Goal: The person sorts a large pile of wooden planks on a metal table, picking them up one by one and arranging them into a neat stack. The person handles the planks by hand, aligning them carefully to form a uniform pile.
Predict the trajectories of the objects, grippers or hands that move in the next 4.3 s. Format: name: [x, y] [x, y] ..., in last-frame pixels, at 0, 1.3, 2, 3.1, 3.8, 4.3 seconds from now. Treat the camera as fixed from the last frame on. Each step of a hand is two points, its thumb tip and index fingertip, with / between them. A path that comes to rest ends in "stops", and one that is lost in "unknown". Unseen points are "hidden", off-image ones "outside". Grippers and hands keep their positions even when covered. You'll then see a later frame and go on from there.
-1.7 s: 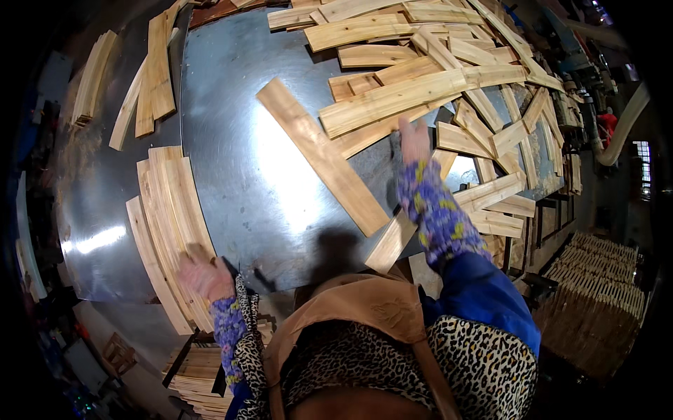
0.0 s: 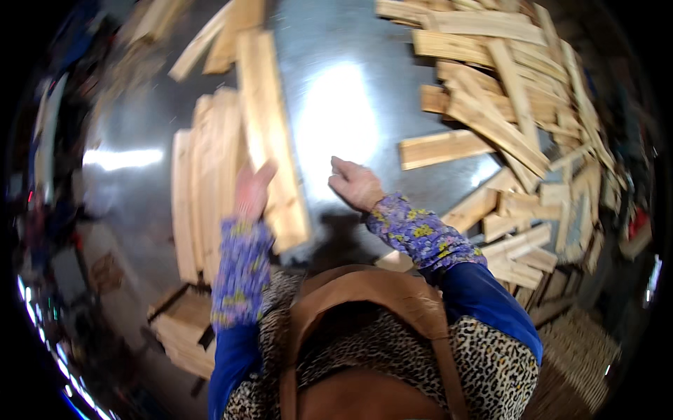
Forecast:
wooden plank: [269, 136] [264, 185] [264, 185] [264, 185] [264, 185] hidden
wooden plank: [494, 131] [396, 122] [503, 98] [413, 137] [324, 181] hidden
wooden plank: [447, 147] [447, 147] [447, 147] [477, 152] [338, 177] [293, 179]
left hand: [273, 167]/[271, 159] [361, 188]/[349, 180] [364, 181]/[349, 167] [403, 180]/[395, 174] [324, 221]/[320, 212] [307, 250]/[297, 230]
right hand: [330, 180]/[334, 162] [420, 147]/[404, 148] [496, 119]/[501, 108] [450, 161]/[450, 133] [332, 134]/[329, 147] [353, 216]/[356, 198]

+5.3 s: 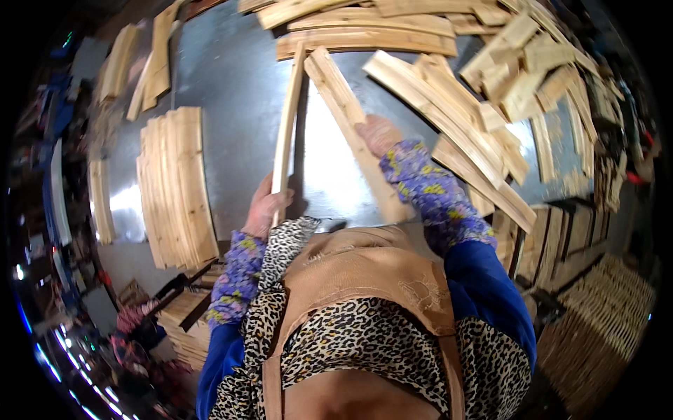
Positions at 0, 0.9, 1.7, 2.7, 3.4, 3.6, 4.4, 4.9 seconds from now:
wooden plank: [287, 134] [206, 166] hidden hidden hidden hidden hidden hidden
wooden plank: [352, 126] [216, 162] [205, 178] hidden hidden hidden hidden hidden
wooden plank: hidden [436, 111] [384, 134] [229, 143] hidden hidden hidden hidden
wooden plank: hidden hidden [402, 40] [244, 147] [207, 152] [215, 166] hidden hidden
wooden plank: hidden hidden hidden [440, 97] [440, 97] [431, 96] [351, 116] [217, 170]
wooden plank: hidden hidden [469, 107] [469, 107] [469, 107] [456, 91] [360, 129] [221, 182]
wooden plank: hidden hidden hidden [468, 158] [468, 158] [468, 158] [468, 158] [421, 136]
left hand: [291, 196]/[288, 175] [234, 206]/[211, 193] [389, 152]/[380, 149] [243, 166]/[234, 163] [253, 182]/[235, 166] [330, 158]/[316, 137] [367, 154]/[350, 147] [227, 215]/[199, 207]
right hand: [358, 133]/[362, 134] [378, 167]/[386, 136] [401, 65]/[393, 66] [262, 196]/[268, 175] [493, 158]/[511, 135] [484, 156]/[494, 132] [366, 183]/[367, 161] [429, 172]/[446, 149]

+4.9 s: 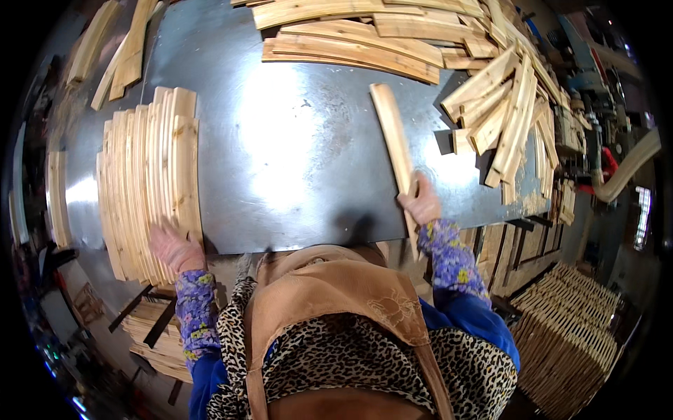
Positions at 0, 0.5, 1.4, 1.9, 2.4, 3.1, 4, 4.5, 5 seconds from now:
wooden plank: [397, 157] [225, 127] [193, 179] hidden hidden hidden hidden hidden hidden
wooden plank: [355, 55] [355, 55] [311, 123] [200, 174] hidden hidden hidden hidden hidden
wooden plank: [342, 61] [342, 61] [279, 102] [287, 124] [206, 172] hidden hidden hidden hidden
reddish wooden plank: [363, 35] [363, 35] [363, 35] [363, 35] [330, 51] [206, 151] stops
left hand: [192, 226]/[163, 216] [232, 204]/[217, 203] [298, 139]/[303, 144] [227, 203]/[209, 191] [213, 226]/[191, 216] [260, 175]/[244, 156] [256, 190]/[243, 172] [249, 181]/[240, 166] [311, 169]/[300, 147]
right hand: [401, 193]/[418, 171] [350, 95]/[363, 78] [325, 172]/[336, 145] [287, 147]/[282, 136] [334, 64]/[339, 39] [231, 89]/[241, 80] [284, 44]/[291, 29] [396, 156]/[406, 138] [461, 212]/[459, 206]

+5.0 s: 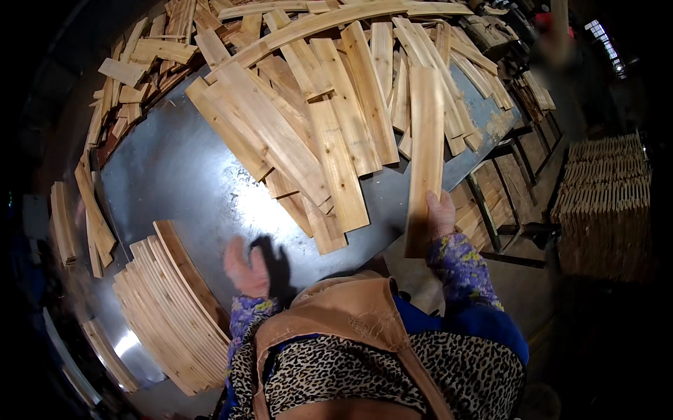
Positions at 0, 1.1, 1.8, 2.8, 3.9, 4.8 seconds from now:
wooden plank: [425, 157] [204, 275] hidden hidden hidden hidden
wooden plank: [336, 163] [276, 188] [230, 252] hidden hidden hidden
bundle of wooden planks: [173, 310] [173, 310] [194, 316] [110, 235] [215, 260] [206, 261]
left hand: [263, 247]/[248, 234] [227, 309]/[218, 304] [224, 369]/[226, 366] [106, 313]/[99, 289] [200, 328]/[186, 324] [195, 330]/[179, 320]
right hand: [423, 192]/[420, 186] [270, 217]/[270, 200] [214, 275]/[212, 252] [144, 145]/[128, 153] [250, 248]/[251, 236] [206, 235]/[216, 227]

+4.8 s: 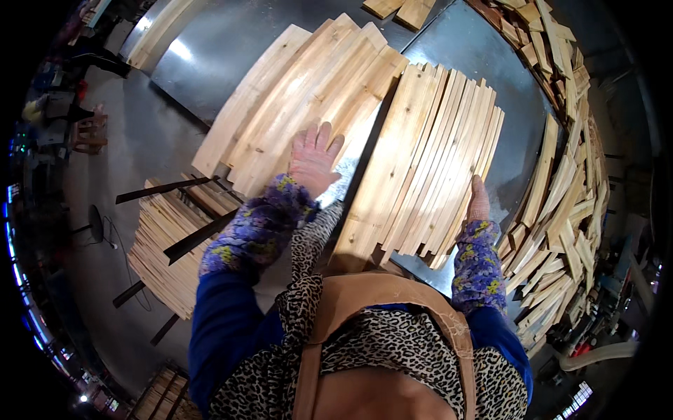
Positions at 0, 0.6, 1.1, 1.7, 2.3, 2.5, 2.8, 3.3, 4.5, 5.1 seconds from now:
bundle of wooden planks: [426, 163] [339, 115] [346, 119] [298, 88] [272, 74] stops
wooden plank: hidden hidden hidden hidden [321, 101] [388, 128] [327, 85] hidden hidden hidden
wooden plank: hidden hidden hidden hidden [549, 169] [549, 169] [549, 169] [518, 157] [368, 110] hidden
wooden plank: hidden hidden hidden hidden hidden hidden hidden hidden [388, 127] [355, 100]
left hand: [338, 166]/[338, 136] [249, 123]/[250, 104] [256, 131]/[263, 104] [230, 100]/[221, 77] [301, 150]/[281, 103] [338, 158]/[325, 142] [293, 139]/[289, 101] [455, 178]/[462, 144] [334, 176]/[324, 163] [370, 168]/[368, 140]
right hand: [475, 175]/[465, 172] [386, 136]/[391, 126] [401, 141]/[400, 137] [347, 109]/[351, 108] [329, 99]/[322, 94] [362, 136]/[358, 133] [487, 165]/[489, 168] [480, 190]/[487, 187] [349, 162]/[356, 147] [515, 199]/[532, 200]

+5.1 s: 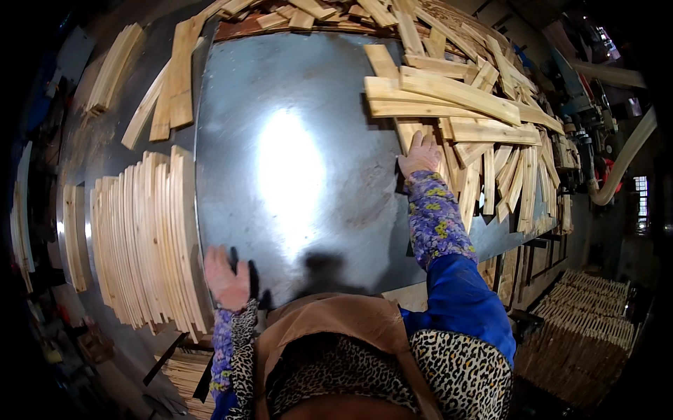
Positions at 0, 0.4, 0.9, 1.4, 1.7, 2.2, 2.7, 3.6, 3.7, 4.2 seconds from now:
wooden plank: [402, 115] [342, 166] [211, 216] [205, 244] [205, 244] [205, 244] [189, 224] hidden hidden hidden
bunch of wooden planks: [431, 103] [431, 103] [419, 142] [305, 237] [276, 233] [256, 232] [220, 255] hidden hidden hidden
wooden plank: [461, 92] [461, 92] [461, 92] [248, 159] [256, 192] [262, 202] hidden hidden hidden hidden
bunch of wooden planks: hidden hidden hidden [488, 139] [488, 139] [488, 139] [488, 139] [490, 140] [475, 142] [427, 179]
left hand: [242, 261]/[224, 245] [343, 198]/[344, 197] [224, 274]/[209, 274] [241, 211]/[227, 196] [273, 258]/[260, 249] [289, 283]/[274, 268] [225, 307]/[209, 284] [322, 227]/[310, 206] [353, 212]/[342, 192] [387, 222]/[374, 196]
right hand: [396, 153]/[414, 137] [392, 159]/[387, 155] [395, 148]/[395, 145] [336, 247]/[333, 236] [302, 226]/[308, 220] [285, 208]/[294, 207] [227, 247]/[245, 218] [483, 134]/[477, 140] [475, 140]/[468, 144] [408, 186]/[406, 182]

